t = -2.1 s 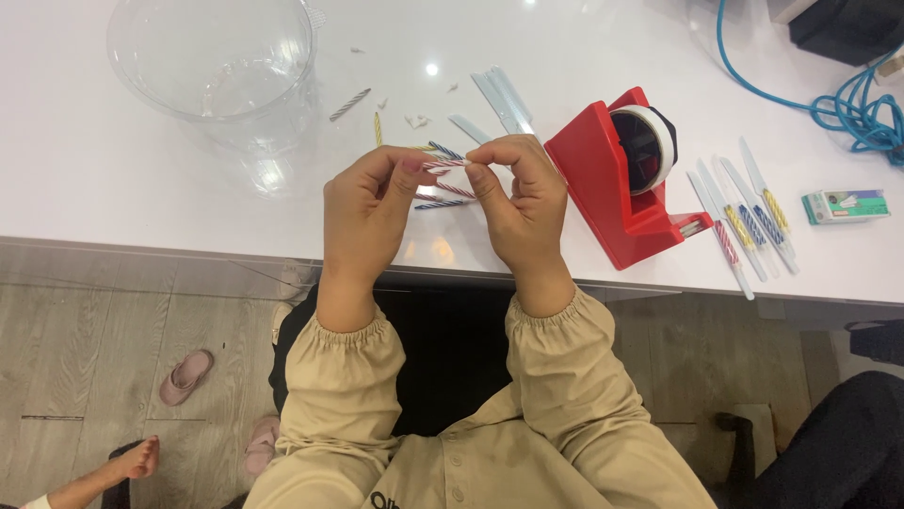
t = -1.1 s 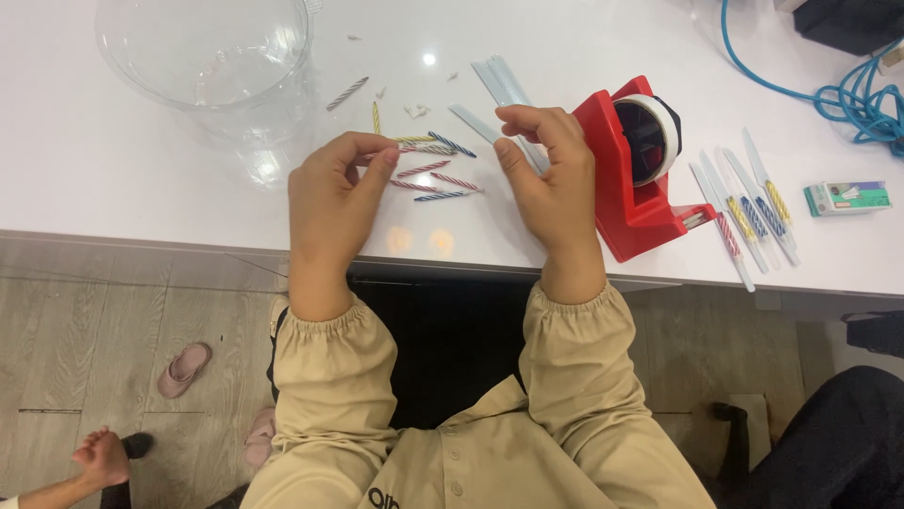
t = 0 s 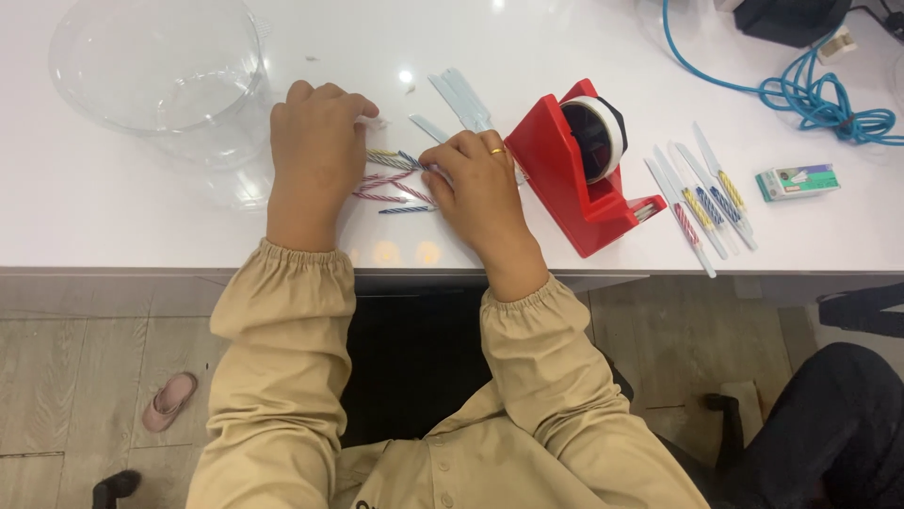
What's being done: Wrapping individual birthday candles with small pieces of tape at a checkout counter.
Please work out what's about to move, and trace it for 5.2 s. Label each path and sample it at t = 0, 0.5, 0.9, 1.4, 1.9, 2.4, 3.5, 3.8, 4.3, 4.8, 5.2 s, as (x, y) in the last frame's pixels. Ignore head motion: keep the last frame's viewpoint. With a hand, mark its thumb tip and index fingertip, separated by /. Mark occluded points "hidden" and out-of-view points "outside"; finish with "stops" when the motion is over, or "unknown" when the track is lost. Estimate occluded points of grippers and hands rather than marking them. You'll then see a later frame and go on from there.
blue striped candle: (411, 160) (426, 154) (437, 146) (421, 161) (425, 158) (424, 163) (418, 167) (426, 161) (443, 165) (453, 172) (453, 169)
small white candle holder: hidden hidden hidden (397, 147) (402, 149) hidden (404, 161) (405, 159) (415, 161) (427, 168) (430, 163)
left hand: (350, 123)/(372, 117) (351, 129)/(353, 129) (368, 143)/(374, 135) (390, 144)/(387, 133) (404, 149)/(394, 136) (409, 150)/(405, 158) (395, 142)/(410, 169) (390, 149)/(405, 147) (410, 158)/(414, 154) (417, 165)/(413, 162) (302, 133)/(318, 150)
right hand: (430, 173)/(423, 161) (445, 161)/(445, 156) (460, 147)/(441, 140) (447, 163)/(433, 160) (448, 161)/(435, 155) (448, 162)/(434, 159) (437, 166)/(426, 162) (446, 162)/(435, 159) (447, 161)/(440, 162) (446, 165)/(440, 166) (449, 167)/(451, 167)

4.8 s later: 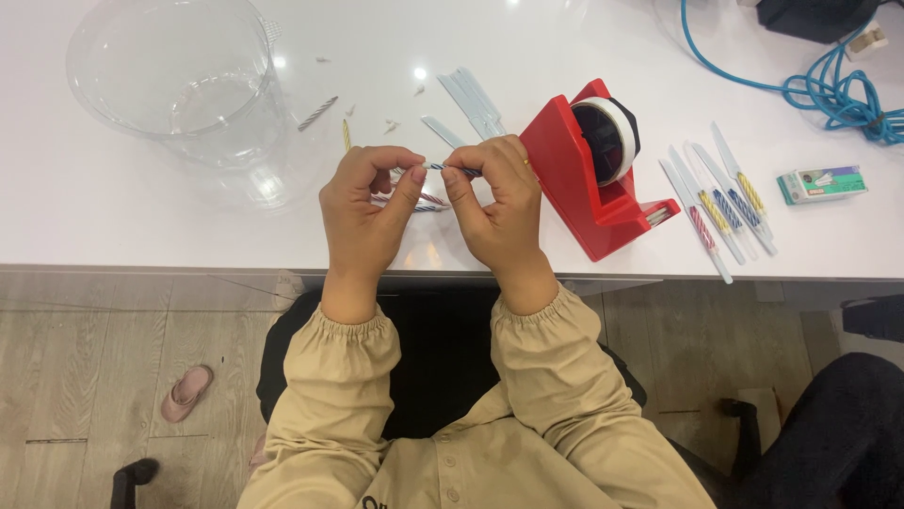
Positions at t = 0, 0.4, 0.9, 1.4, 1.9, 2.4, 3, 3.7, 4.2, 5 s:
silver striped candle: (318, 113) (318, 113) (318, 113) (318, 113) (330, 114) (370, 153) (382, 155) hidden hidden (381, 161)
small white candle holder: (391, 126) (391, 126) (391, 126) (401, 135) (413, 145) (427, 157) (427, 156) hidden hidden (411, 156)
left hand: (421, 163)/(417, 160) (306, 131)/(323, 148) (291, 134)/(325, 182) (289, 132)/(296, 105) (308, 118)/(309, 124) (364, 154)/(366, 142) (394, 154)/(387, 148) unknown
right hand: (448, 163)/(443, 164) (454, 165)/(456, 165) (420, 135)/(397, 125) (406, 122)/(398, 127) (410, 110)/(383, 90) (433, 153)/(435, 144) (430, 156)/(432, 149) (400, 178)/(399, 162) (425, 180)/(421, 169) (412, 147)/(414, 149)

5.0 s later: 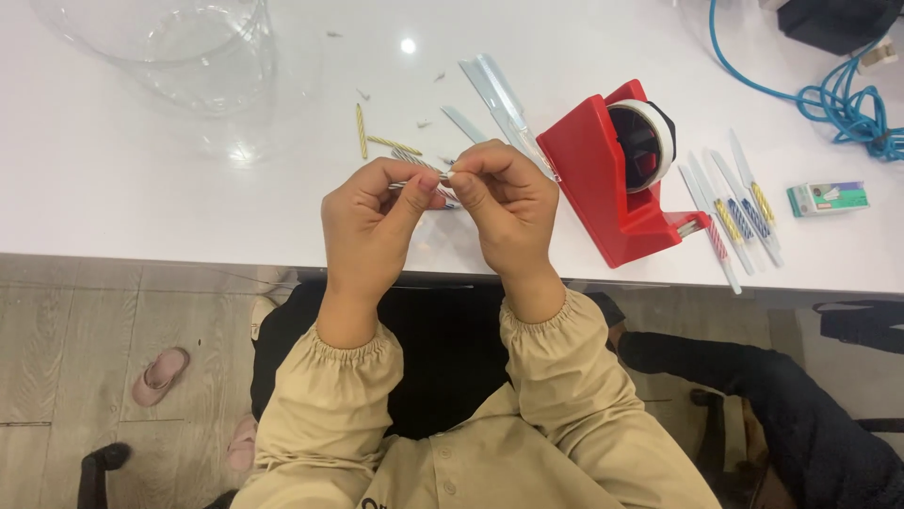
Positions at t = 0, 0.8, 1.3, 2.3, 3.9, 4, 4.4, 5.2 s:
silver striped candle: (417, 181) (411, 178) (417, 177) (396, 176) hidden hidden hidden (307, 110)
yellow striped candle: (362, 130) (362, 130) (362, 130) (362, 130) hidden hidden hidden (427, 118)
small white candle holder: (448, 175) (447, 167) (441, 171) (424, 172) hidden hidden hidden hidden
small white candle holder: (422, 124) (422, 124) (422, 124) (422, 124) hidden hidden hidden (486, 135)
left hand: (438, 170)/(441, 178) (439, 163)/(445, 172) (428, 161)/(437, 182) (407, 168)/(407, 172) unknown
right hand: (454, 168)/(453, 169) (471, 155)/(452, 153) (447, 168)/(443, 158) (426, 173)/(422, 157) unknown

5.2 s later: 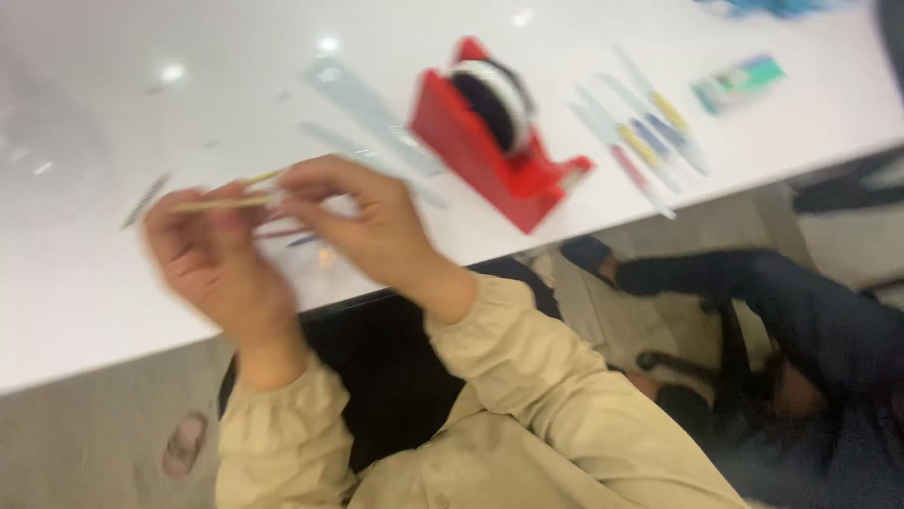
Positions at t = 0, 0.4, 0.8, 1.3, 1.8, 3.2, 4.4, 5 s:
yellow striped candle: (223, 205) (174, 243) (198, 235) (249, 233) (277, 240) (284, 245) hidden (195, 274)
yellow striped candle: (264, 178) (264, 178) (264, 178) (264, 178) (264, 178) (264, 178) (217, 174) (283, 210)
small white candle holder: (274, 199) (232, 228) (245, 212) (296, 206) (300, 217) (296, 238) hidden hidden
small white candle holder: (167, 166) (167, 166) (167, 166) (167, 166) (167, 166) (167, 166) hidden (312, 206)
left hand: (232, 199)/(197, 200) (181, 246)/(152, 231) (208, 235)/(184, 222) (263, 238)/(258, 233) (277, 247)/(271, 238) (270, 237)/(286, 251) (196, 216)/(182, 181) (285, 212)/(272, 205)
right hand: (283, 210)/(278, 175) (236, 235)/(225, 219) (244, 218)/(247, 204) (295, 206)/(302, 205) (301, 216)/(308, 215) (298, 228)/(295, 220) (308, 110)/(273, 93) (325, 202)/(324, 192)

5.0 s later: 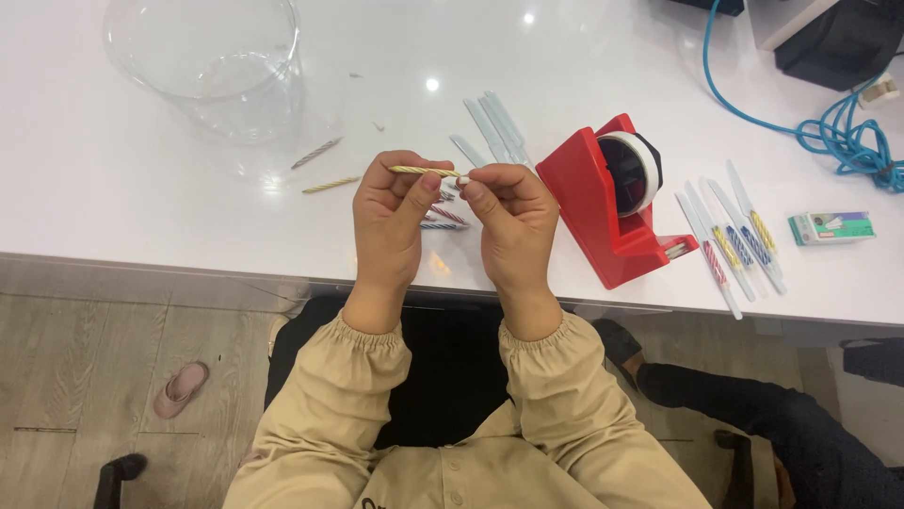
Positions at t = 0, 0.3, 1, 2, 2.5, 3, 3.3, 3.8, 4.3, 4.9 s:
yellow striped candle: (422, 171) (430, 178) (433, 185) (432, 183) (423, 185) (336, 175) stops
silver striped candle: (430, 187) (430, 187) (430, 187) (430, 187) (430, 187) (430, 187) (430, 187) (430, 187) (436, 187) (424, 164)
small white candle holder: (462, 180) (469, 179) (465, 185) (458, 184) (446, 191) hidden hidden hidden hidden hidden
small white candle holder: (355, 75) (355, 75) (355, 75) (355, 75) (355, 75) (355, 75) (381, 98) (438, 147) hidden hidden
left hand: (438, 174)/(428, 162) (451, 180)/(438, 173) (457, 186)/(440, 184) (441, 182)/(444, 189) (431, 181)/(432, 189) (334, 191)/(334, 173) (310, 175)/(316, 159) (334, 172)/(347, 176) (403, 192)/(405, 189) (391, 177)/(397, 144)
right hand: (470, 181)/(473, 173) (476, 179)/(478, 174) (468, 182)/(470, 179) (464, 184)/(462, 182) (454, 187)/(453, 181) (383, 116)/(376, 106) (350, 74)/(350, 64) (431, 151)/(433, 150) (477, 177)/(466, 151) (461, 184)/(456, 155)

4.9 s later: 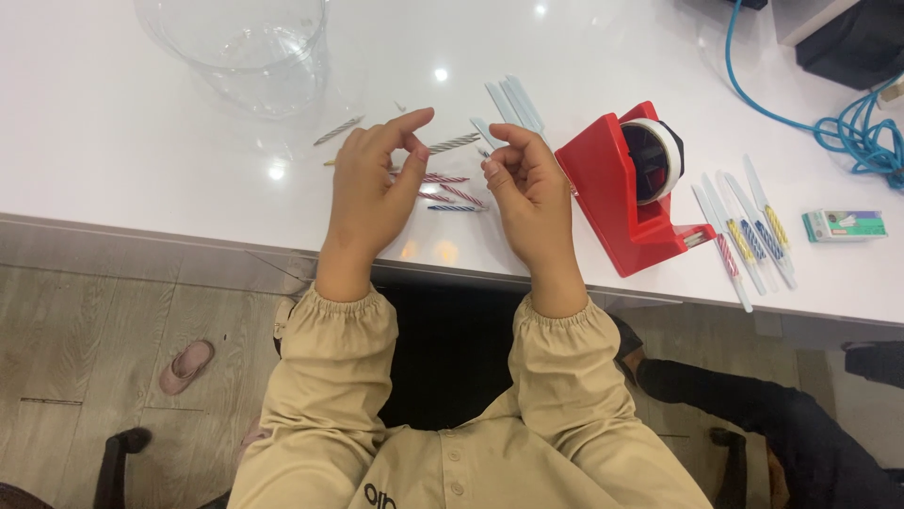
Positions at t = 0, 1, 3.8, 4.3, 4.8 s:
silver striped candle: (452, 143) (492, 149) hidden hidden hidden
left hand: (424, 151)/(432, 118) (467, 176)/(470, 178) unknown
right hand: (492, 162)/(489, 133) (495, 161)/(493, 165) (485, 185)/(490, 165) (496, 181)/(489, 175) (508, 176)/(507, 163)

